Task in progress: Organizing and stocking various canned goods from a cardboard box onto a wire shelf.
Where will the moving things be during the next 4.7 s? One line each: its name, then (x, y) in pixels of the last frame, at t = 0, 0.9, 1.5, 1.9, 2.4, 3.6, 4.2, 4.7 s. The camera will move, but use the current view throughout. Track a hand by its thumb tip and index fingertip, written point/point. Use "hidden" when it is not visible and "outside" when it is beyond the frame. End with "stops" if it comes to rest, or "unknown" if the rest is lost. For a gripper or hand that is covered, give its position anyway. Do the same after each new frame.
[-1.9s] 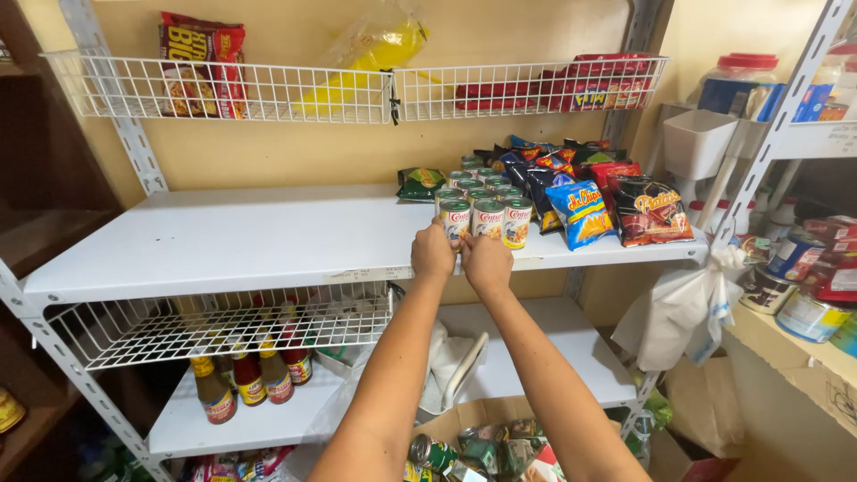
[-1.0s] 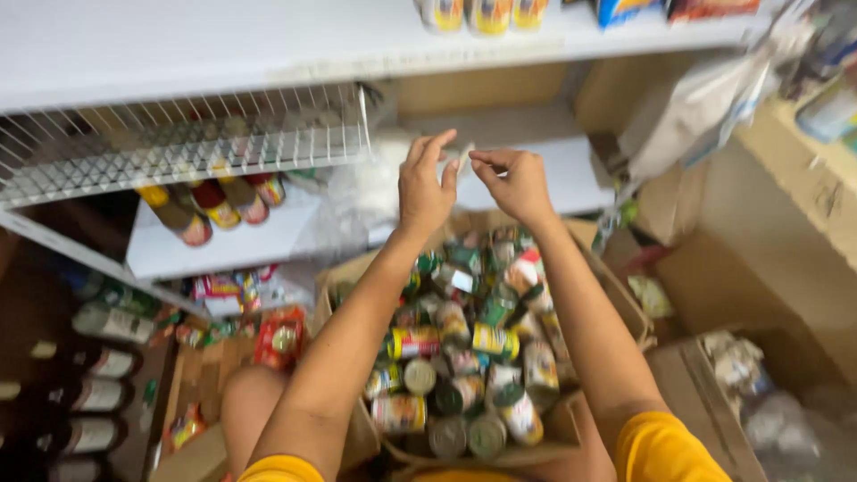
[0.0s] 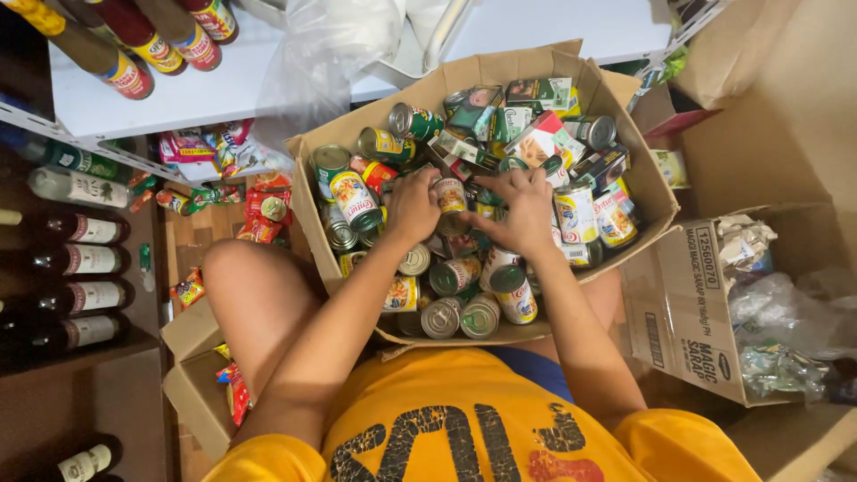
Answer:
white Century Tuna can: (451, 199) (454, 203) (462, 158) (458, 128) outside outside outside outside
left hand: (433, 193)/(435, 171) (445, 201)/(434, 216) (455, 187)/(450, 173) (449, 157)/(450, 134) outside outside outside outside
right hand: (469, 210)/(480, 177) (449, 211)/(469, 188) (468, 185)/(487, 147) (460, 158)/(484, 101) outside outside outside outside

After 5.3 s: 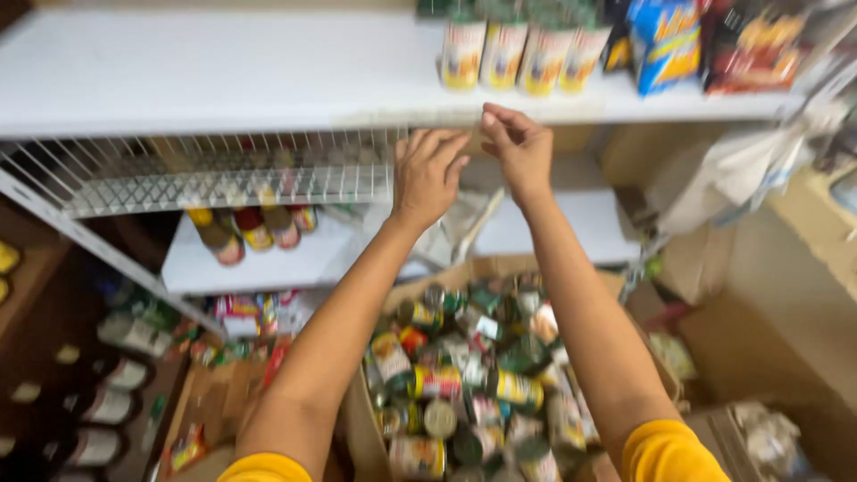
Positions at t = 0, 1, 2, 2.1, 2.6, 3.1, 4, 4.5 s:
white Century Tuna can: (416, 457) (416, 457) (465, 315) (468, 310) (480, 307) (483, 321) (473, 331) (476, 312)
white Century Tuna can: (390, 357) hidden (416, 338) (421, 337) (423, 352) stops
left hand: (466, 160)/(468, 135) (399, 311)/(400, 306) (411, 305)/(408, 298) (428, 317)/(420, 296) (471, 315)/(457, 289) (482, 344)/(469, 319) (473, 345)/(469, 335) (477, 320)/(473, 316)
right hand: (487, 118)/(485, 109) (399, 369)/(402, 343) (467, 308)/(477, 290) (484, 299)/(491, 281) (487, 309)/(501, 289) (492, 313)/(494, 299) (488, 332)/(480, 316) (484, 318)/(482, 300)

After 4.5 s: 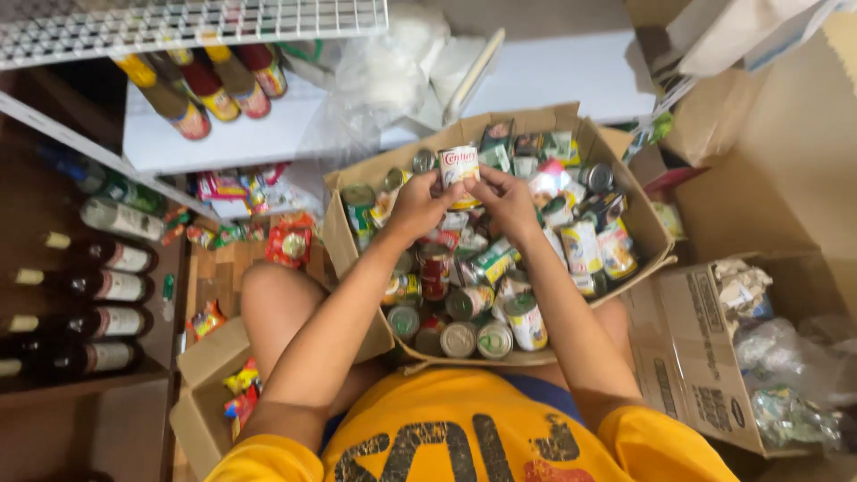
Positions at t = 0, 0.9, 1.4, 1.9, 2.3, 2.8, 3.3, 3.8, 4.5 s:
white Century Tuna can: (459, 174) outside outside outside outside outside outside stops
white Century Tuna can: (384, 208) (384, 208) (384, 208) (384, 208) (384, 208) (384, 208) (384, 208) (395, 210) (405, 211)
left hand: (462, 187)/(459, 185) outside outside outside outside outside outside (428, 144)/(438, 126) (383, 161)/(381, 152)
right hand: (470, 185)/(468, 168) outside outside outside outside outside outside (485, 142)/(484, 130) (415, 233)/(406, 185)

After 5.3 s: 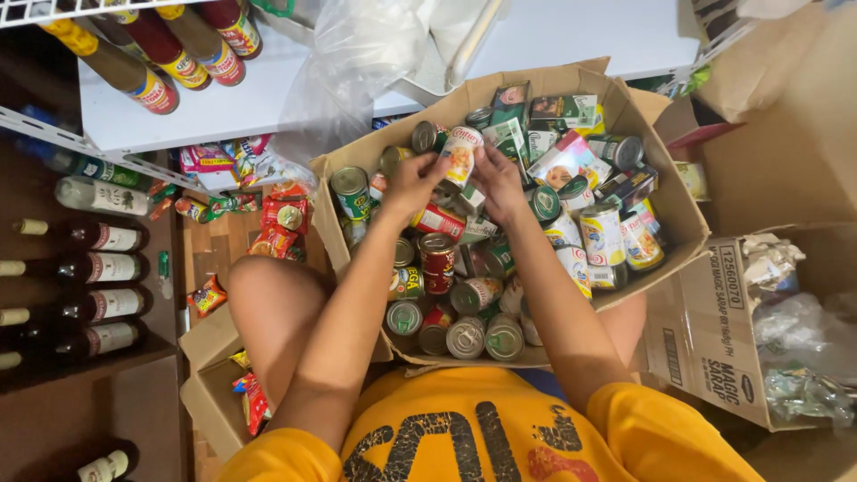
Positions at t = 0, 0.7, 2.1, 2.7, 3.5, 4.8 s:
white Century Tuna can: (459, 155) (478, 162) outside outside outside hidden
left hand: (447, 162)/(449, 164) (463, 169)/(466, 159) outside outside outside (438, 183)/(437, 171)
right hand: (480, 153)/(475, 140) (480, 173)/(474, 157) outside outside outside (496, 189)/(486, 173)

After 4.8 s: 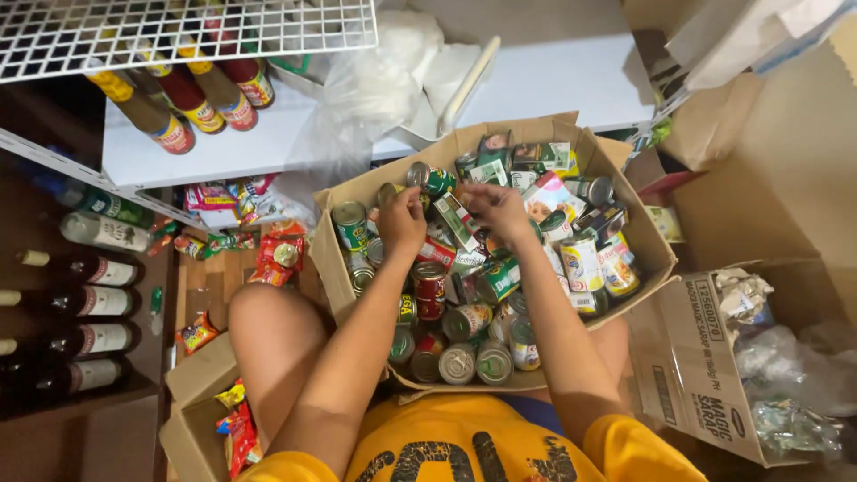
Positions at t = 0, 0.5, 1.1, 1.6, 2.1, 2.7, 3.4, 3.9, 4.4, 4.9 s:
green and red Young's Town can: (430, 178) (430, 178) (420, 173) (458, 184) (447, 215) (435, 220) (433, 221) (413, 119) outside outside
left hand: (420, 195)/(419, 184) (434, 192)/(429, 192) (420, 194)/(418, 191) (422, 187)/(420, 184) (458, 235)/(432, 208) (438, 213)/(433, 209) (434, 220)/(435, 214) (420, 119)/(416, 111) outside outside
right hand: (474, 201)/(465, 186) (442, 223)/(453, 199) (431, 191)/(430, 150) (468, 187)/(469, 179) (468, 211)/(455, 196) (459, 225)/(449, 207) (444, 224)/(436, 212) (429, 125)/(427, 97) outside outside

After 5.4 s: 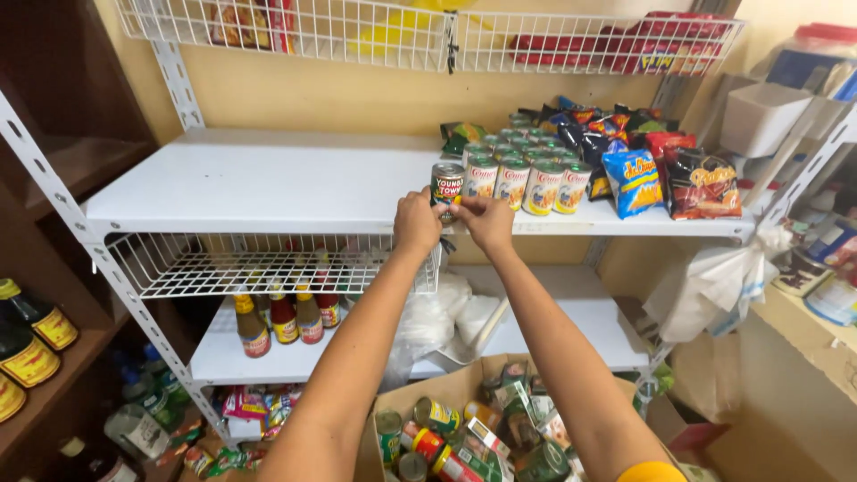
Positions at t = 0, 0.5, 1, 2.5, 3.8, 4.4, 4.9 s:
green and red sardine can: hidden hidden hidden hidden (498, 399) (486, 449) (484, 449)
left hand: (445, 206)/(433, 195) (445, 203)/(431, 199) (446, 200)/(433, 196) (491, 386)/(489, 373) (483, 402)/(478, 409) (463, 421)/(476, 432) (468, 434)/(478, 440)
right hand: (453, 206)/(462, 198) (451, 204)/(462, 201) (452, 202)/(462, 201) (524, 375)/(522, 368) (489, 418)/(496, 394) (480, 466)/(502, 434) (509, 436)/(497, 436)

